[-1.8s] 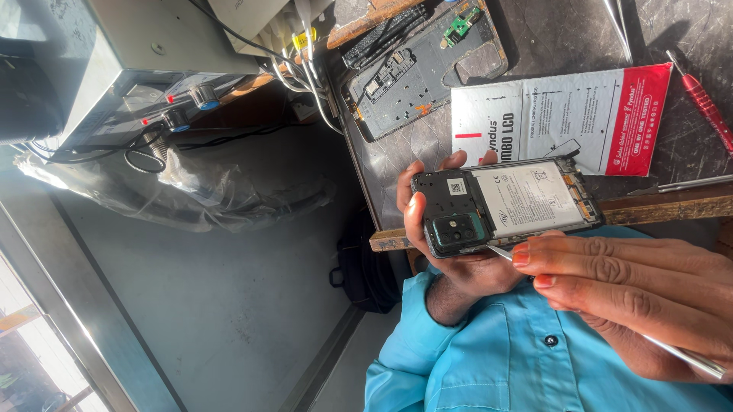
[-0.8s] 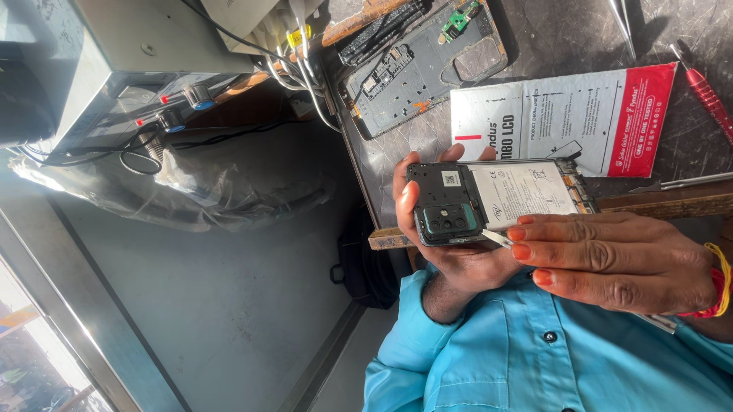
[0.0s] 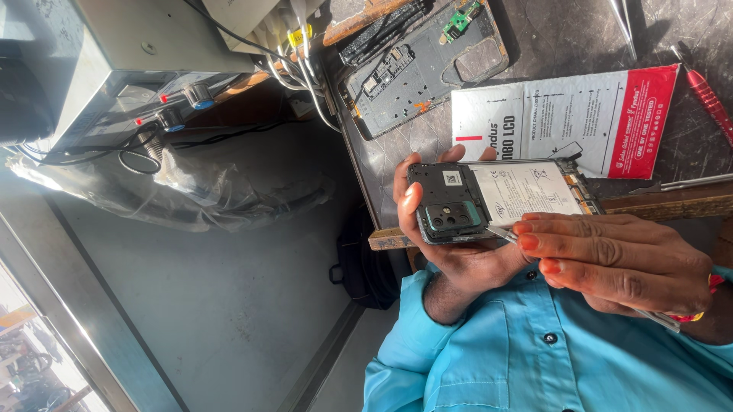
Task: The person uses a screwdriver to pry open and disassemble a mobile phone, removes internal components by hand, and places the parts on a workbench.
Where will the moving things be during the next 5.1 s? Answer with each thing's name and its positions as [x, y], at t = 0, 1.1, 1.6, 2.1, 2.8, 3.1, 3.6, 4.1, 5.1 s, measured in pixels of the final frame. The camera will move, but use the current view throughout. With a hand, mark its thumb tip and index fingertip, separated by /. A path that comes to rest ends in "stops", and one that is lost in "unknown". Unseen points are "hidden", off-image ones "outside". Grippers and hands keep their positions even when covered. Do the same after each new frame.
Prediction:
opened smartphone with exposed battery: [502, 199] [515, 254] [533, 248] [543, 243] [550, 243] [553, 243] [549, 252] [552, 252] [543, 245]
slim silver metal pry tool: [584, 278] [657, 223] [673, 304] [681, 298] [689, 301] [697, 308] [683, 333] [682, 329] [675, 327]
left hand: [545, 240]/[422, 190] [486, 333]/[422, 227] [481, 290]/[427, 176] [488, 263]/[454, 187] [495, 260]/[458, 181] [496, 259]/[459, 181] [498, 258]/[459, 187] [498, 258]/[456, 191] [484, 256]/[437, 188]
right hand: [552, 280]/[554, 264] [633, 255]/[602, 208] [596, 286]/[600, 255] [600, 288]/[599, 262] [603, 294]/[609, 275] [604, 295]/[608, 272] [593, 296]/[602, 270] [597, 287]/[606, 261] [600, 273]/[609, 246]

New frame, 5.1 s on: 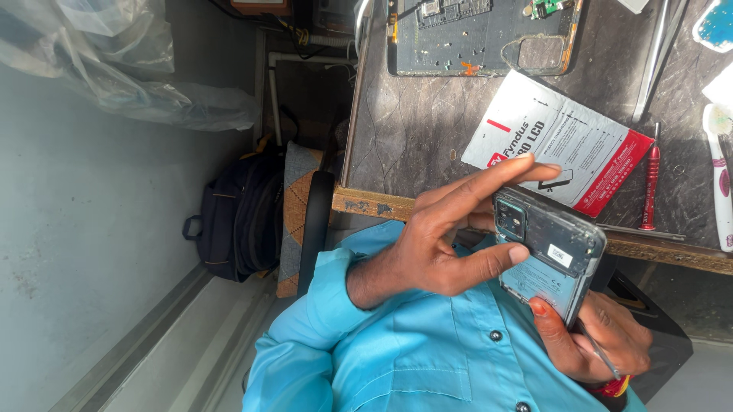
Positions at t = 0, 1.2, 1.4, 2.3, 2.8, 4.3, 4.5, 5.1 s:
opened smartphone with exposed battery: [546, 257] [554, 256] [558, 259] [551, 257] [547, 256] [581, 278] [578, 274] [571, 271]
slim silver metal pry tool: [598, 350] [598, 347] [605, 346] [611, 330] [611, 329] [583, 375] [578, 371] [574, 372]
left hand: [521, 251]/[523, 161] [527, 248]/[521, 194] [529, 248]/[529, 202] [531, 250]/[515, 216] [528, 249]/[518, 201] [597, 269]/[602, 204] [597, 264]/[581, 210] [593, 259]/[548, 220]
right hand: [543, 297]/[564, 275] [545, 294]/[561, 281] [549, 294]/[562, 280] [549, 305]/[553, 287] [550, 307]/[549, 284] [556, 304]/[588, 285] [552, 304]/[584, 285] [547, 301]/[581, 284]

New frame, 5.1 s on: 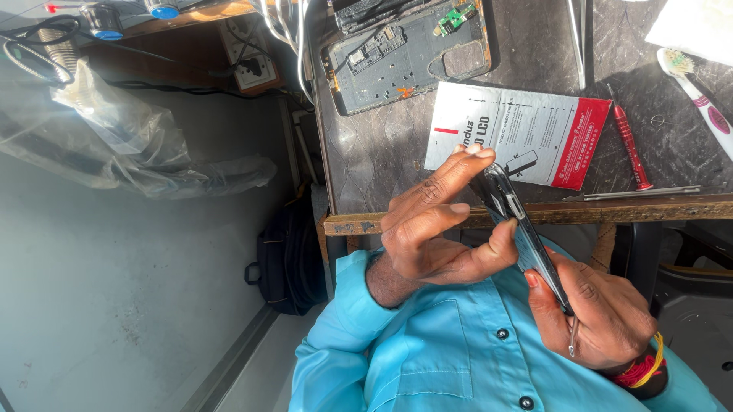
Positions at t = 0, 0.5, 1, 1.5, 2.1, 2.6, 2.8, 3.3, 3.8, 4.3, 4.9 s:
opened smartphone with exposed battery: [527, 238] [521, 236] [588, 132] [528, 129] [511, 142] [510, 143] [511, 141] [505, 130] [503, 126] [507, 137] [505, 137]
slim silver metal pry tool: [574, 334] [566, 336] [723, 138] [625, 116] [593, 134] [576, 144] [573, 145] [569, 142] [572, 137] [599, 147] [579, 163]
left hand: [524, 224]/[454, 204] [515, 223]/[441, 208] [437, 174]/[402, 125] [441, 180]/[429, 125] [444, 181]/[426, 128] [476, 178]/[467, 121] [478, 179]/[470, 120] [474, 176]/[462, 115] [465, 177]/[449, 125] [459, 184]/[438, 112] [453, 184]/[443, 109]
right hand: [536, 270]/[558, 246] [530, 276]/[555, 246] [639, 153]/[623, 142] [575, 132]/[574, 102] [552, 144]/[559, 101] [568, 147]/[553, 110] [576, 145]/[553, 109] [548, 147]/[548, 102] [549, 139]/[549, 97] [544, 185]/[574, 99] [538, 202]/[562, 97]

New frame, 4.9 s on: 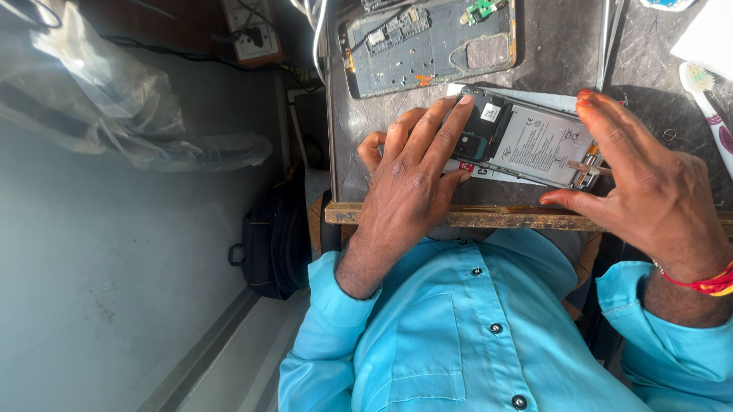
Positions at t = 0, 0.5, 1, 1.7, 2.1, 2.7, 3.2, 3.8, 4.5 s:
opened smartphone with exposed battery: [523, 138] [517, 137] [513, 136] [504, 141] [509, 145] stops
slim silver metal pry tool: [596, 171] [591, 167] [589, 172] [578, 185] [586, 187] [579, 189] [578, 188] [534, 189] [576, 179]
left hand: [464, 182]/[467, 103] [445, 184]/[467, 152] [485, 207]/[472, 163] [439, 177]/[422, 132] [435, 176]/[434, 138] [466, 201]/[458, 163] [452, 185]/[442, 153] [453, 179]/[433, 131] [451, 178]/[433, 133]
right hand: [547, 207]/[587, 102] [546, 203]/[566, 119] [541, 196]/[561, 125] [530, 208]/[546, 137] [546, 209]/[548, 145] [540, 204]/[545, 148] [539, 200]/[545, 145] [490, 194]/[516, 131] [522, 164]/[552, 125]

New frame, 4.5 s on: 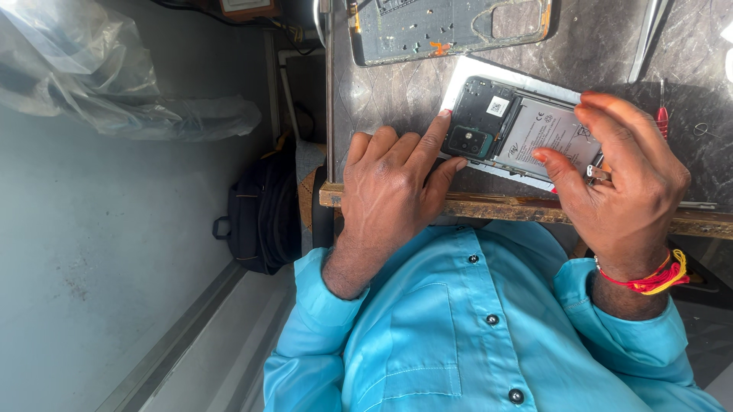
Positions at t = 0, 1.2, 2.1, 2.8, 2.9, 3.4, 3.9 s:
slim silver metal pry tool: [600, 174] [732, 202] [611, 213] [580, 213] [571, 208] [554, 200] [571, 181]
left hand: [459, 164]/[443, 112] [461, 161]/[445, 111] [457, 160]/[441, 110] [456, 163]/[440, 111] [457, 161]/[441, 111] [455, 160]/[439, 111] [463, 166]/[484, 77]
right hand: [540, 153]/[580, 111] outside/[731, 181] [555, 201]/[566, 187] [571, 214]/[569, 202] [562, 214]/[559, 200] [545, 204]/[538, 189] [571, 189]/[554, 174]

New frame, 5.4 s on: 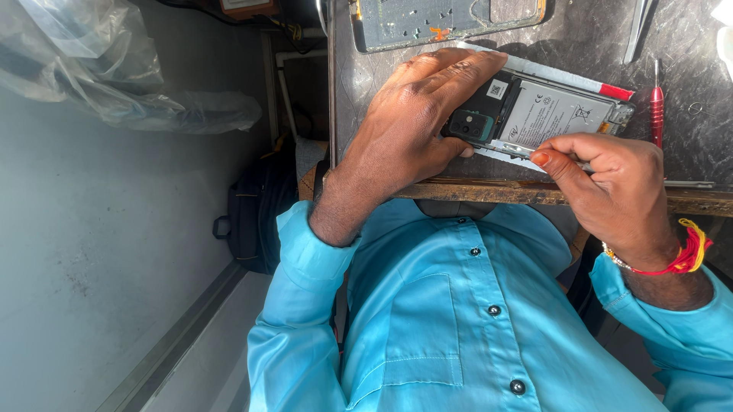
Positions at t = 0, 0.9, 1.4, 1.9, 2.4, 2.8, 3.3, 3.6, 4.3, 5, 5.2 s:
opened smartphone with exposed battery: [531, 117] [533, 116] [531, 117] [530, 118] [537, 121] [554, 116] [554, 123] stops
slim silver metal pry tool: [555, 159] [562, 156] [564, 152] [561, 152] [598, 143] [638, 130] [681, 127] [677, 135] outside [714, 117] [714, 117]
left hand: [467, 145]/[499, 54] [471, 146]/[498, 56] [472, 153]/[497, 56] [470, 152]/[497, 60] [488, 164]/[500, 55] [499, 140]/[519, 38] [520, 104]/[554, 21] [518, 89]/[556, 30] [531, 81]/[576, 35] [479, 107]/[557, 37] [486, 105]/[564, 59]
right hand: [541, 155]/[540, 147] [553, 152]/[552, 144] [552, 146]/[552, 142] [553, 148]/[551, 141] [589, 142]/[603, 140] [639, 129]/[636, 139] [695, 133]/[681, 136] [690, 143]/[678, 140] outside [502, 204]/[512, 164] [491, 200]/[501, 162]

